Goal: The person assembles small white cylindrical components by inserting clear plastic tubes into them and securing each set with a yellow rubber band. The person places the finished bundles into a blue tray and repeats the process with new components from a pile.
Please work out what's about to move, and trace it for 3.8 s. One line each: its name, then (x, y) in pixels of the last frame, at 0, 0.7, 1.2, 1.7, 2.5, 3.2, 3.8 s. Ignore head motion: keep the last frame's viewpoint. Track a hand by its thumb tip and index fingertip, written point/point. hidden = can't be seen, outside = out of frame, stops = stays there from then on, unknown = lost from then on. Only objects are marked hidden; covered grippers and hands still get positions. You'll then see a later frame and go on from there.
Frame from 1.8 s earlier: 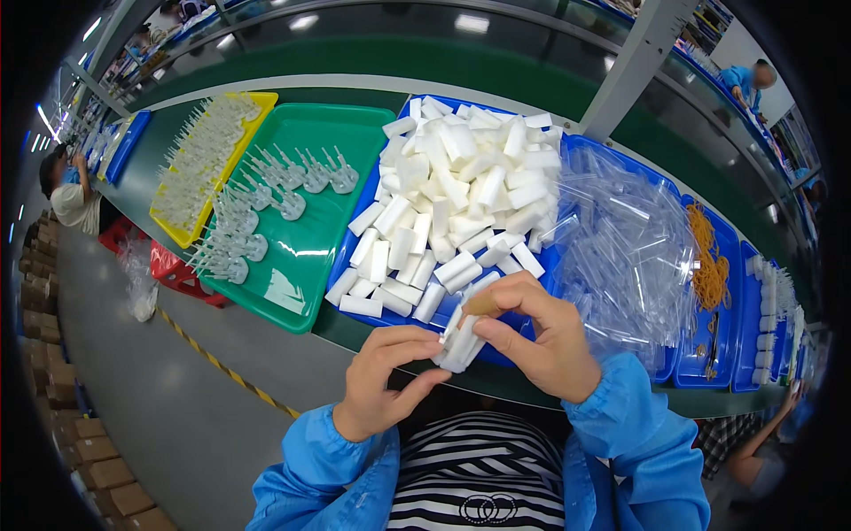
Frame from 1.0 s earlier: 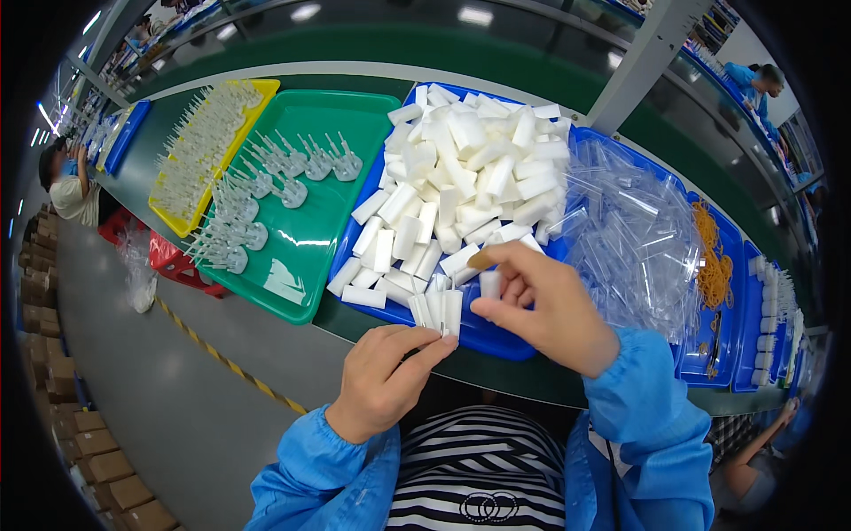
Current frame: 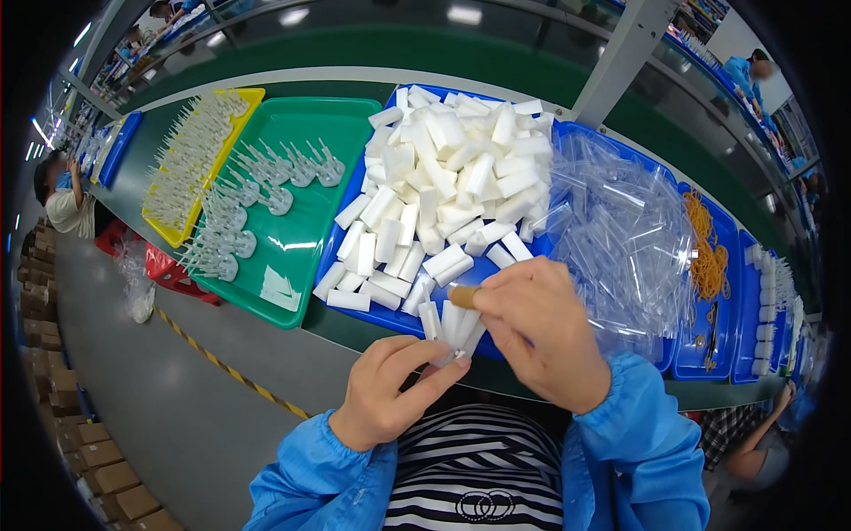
pronged plastic holder with white inserts: (449, 332) (411, 304) (432, 316) (453, 325) (471, 344) stops
white wedge insert: hidden hidden (457, 309) (459, 337) (497, 304) (514, 281) (485, 334)
left hand: (433, 373)/(460, 358) (415, 340)/(417, 323) (435, 359)/(449, 343) (450, 377)/(463, 356) (456, 393)/(484, 375) (455, 388)/(482, 377) (450, 389)/(479, 379)
right hand: (489, 325)/(468, 298) (471, 295)/(464, 281) (462, 325)/(460, 286) (472, 361)/(458, 320) (512, 298)/(513, 273) (531, 273)/(531, 251) (501, 335)/(496, 312)

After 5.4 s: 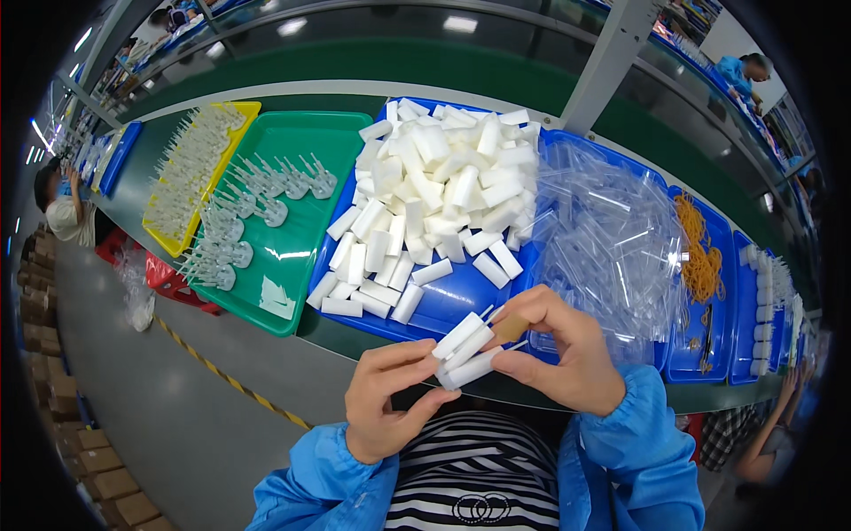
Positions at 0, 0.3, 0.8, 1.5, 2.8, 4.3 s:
pronged plastic holder with white inserts: (465, 353) (469, 355) (458, 335) (507, 357) (530, 368) (508, 360)
left hand: (455, 392)/(433, 361) (454, 390)/(434, 354) (416, 347)/(441, 319) (480, 363)/(491, 331) (528, 397)/(539, 361) (509, 383)/(512, 353)
right hand: (491, 368)/(498, 342) (475, 388)/(479, 359) (493, 370)/(511, 321) (515, 389)/(536, 327) (548, 395)/(562, 363) (580, 339)/(590, 305)

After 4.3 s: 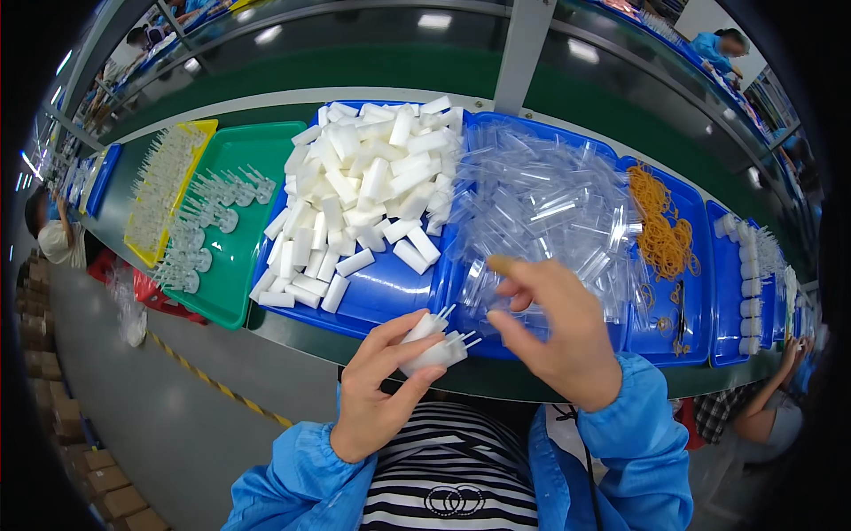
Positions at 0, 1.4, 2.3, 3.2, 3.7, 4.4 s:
pronged plastic holder with white inserts: (432, 345) (447, 353) (418, 326) (435, 341) (429, 336) (434, 349)
clear plastic sleeve: (512, 305) (467, 361) hidden hidden hidden hidden
clear plastic sleeve: hidden hidden hidden (480, 335) (455, 334) (440, 359)
left hand: (435, 369)/(435, 339) (430, 386)/(413, 366) (403, 343)/(403, 307) (435, 361)/(433, 330) (430, 357)/(426, 326) (422, 384)/(404, 351)
right hand: (501, 322)/(505, 286) (466, 372)/(482, 328) (505, 336)/(491, 314) (471, 346)/(496, 305) (462, 344)/(477, 313) (452, 364)/(465, 323)

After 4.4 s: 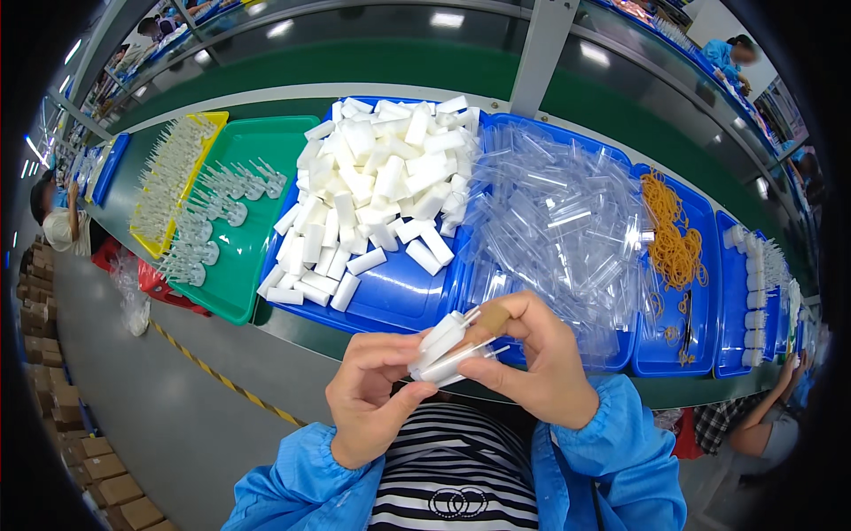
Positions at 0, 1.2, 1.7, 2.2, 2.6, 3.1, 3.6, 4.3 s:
pronged plastic holder with white inserts: (445, 352) (438, 333) (427, 325) (456, 344) (462, 347) (463, 350) (452, 346) (437, 335)
clear plastic sleeve: hidden hidden hidden (506, 302) (517, 321) (503, 329) (483, 341) (455, 337)
left hand: (431, 387)/(415, 353) (430, 359)/(430, 331) (416, 352)/(428, 323) (438, 368)/(441, 338) (445, 371)/(448, 340) (450, 371)/(453, 345) (457, 366)/(455, 342) (444, 356)/(439, 325)
right hand: (464, 368)/(478, 327) (505, 342)/(499, 326) (497, 360)/(492, 332) (503, 321)/(516, 253) (486, 333)/(520, 297) (470, 341)/(512, 320) (459, 346)/(504, 327) (450, 351)/(484, 299)

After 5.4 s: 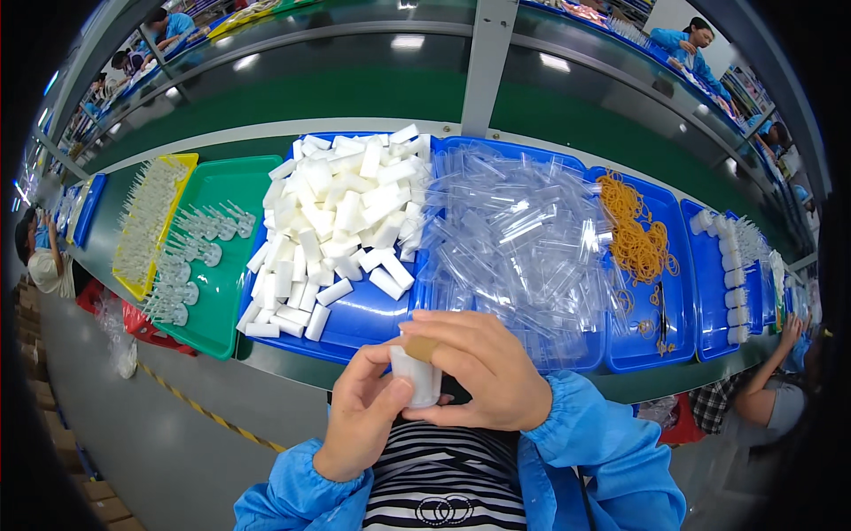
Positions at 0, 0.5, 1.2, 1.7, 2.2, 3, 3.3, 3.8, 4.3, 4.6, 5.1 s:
pronged plastic holder with white inserts: (416, 374) (419, 363) (414, 362) (412, 359) (410, 363) (408, 356) (409, 348) (422, 359) (402, 355) (410, 357) (421, 358)
clear plastic sleeve: hidden hidden (506, 249) (458, 327) (435, 348) (424, 346) hidden hidden hidden hidden hidden
clear plastic sleeve: hidden hidden hidden hidden hidden hidden hidden hidden hidden (492, 278) (449, 336)
left hand: (403, 378)/(406, 349) (412, 376)/(414, 344) (413, 377)/(413, 349) (419, 383)/(415, 352) (410, 380)/(406, 349) (410, 372)/(405, 337) (419, 377)/(402, 324) (405, 378)/(398, 340) (393, 368)/(391, 334) (409, 374)/(404, 342) (425, 382)/(419, 349)
right hand: (418, 410)/(420, 346) (533, 281)/(529, 255) (511, 264)/(509, 227) (455, 326)/(472, 285) (439, 353)/(459, 318) (433, 356)/(436, 313) (419, 378)/(419, 299) (423, 390)/(422, 330) (503, 301)/(508, 258) (493, 297)/(494, 263) (448, 341)/(451, 296)

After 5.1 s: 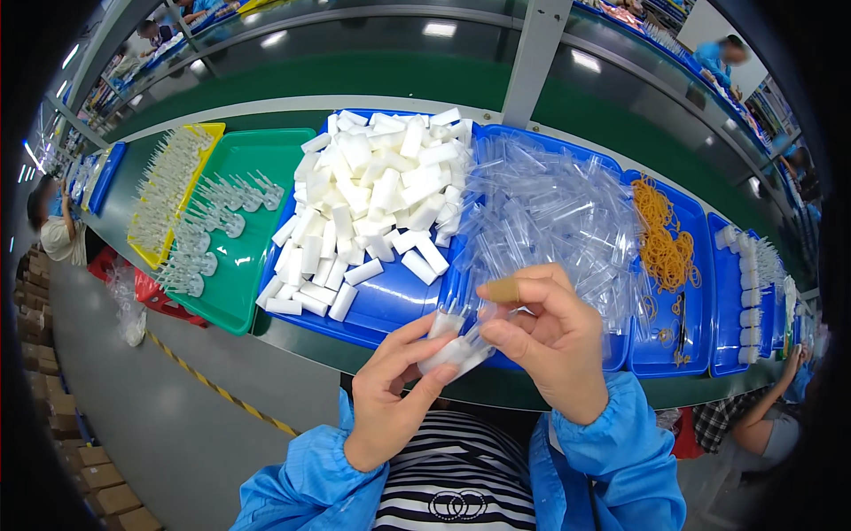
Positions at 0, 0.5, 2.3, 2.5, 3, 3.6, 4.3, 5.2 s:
pronged plastic holder with white inserts: (452, 346) (456, 352) (447, 353) (451, 356) (426, 328) (447, 358) (459, 398) (453, 382)
clear plastic sleeve: (488, 327) (489, 328) (453, 356) (447, 358) hidden hidden hidden hidden
left hand: (453, 372)/(451, 337) (447, 370)/(449, 340) (448, 375)/(443, 341) (449, 377)/(444, 343) (426, 360)/(419, 315) (419, 350)/(446, 331) (437, 360)/(467, 351) (496, 406)/(478, 374)
right hand: (486, 332)/(493, 285) (478, 336)/(496, 310) (460, 355)/(481, 335) (459, 349)/(478, 328) (436, 375)/(436, 294) (438, 394)/(444, 320) (454, 423)/(444, 351) (659, 332)/(664, 325)

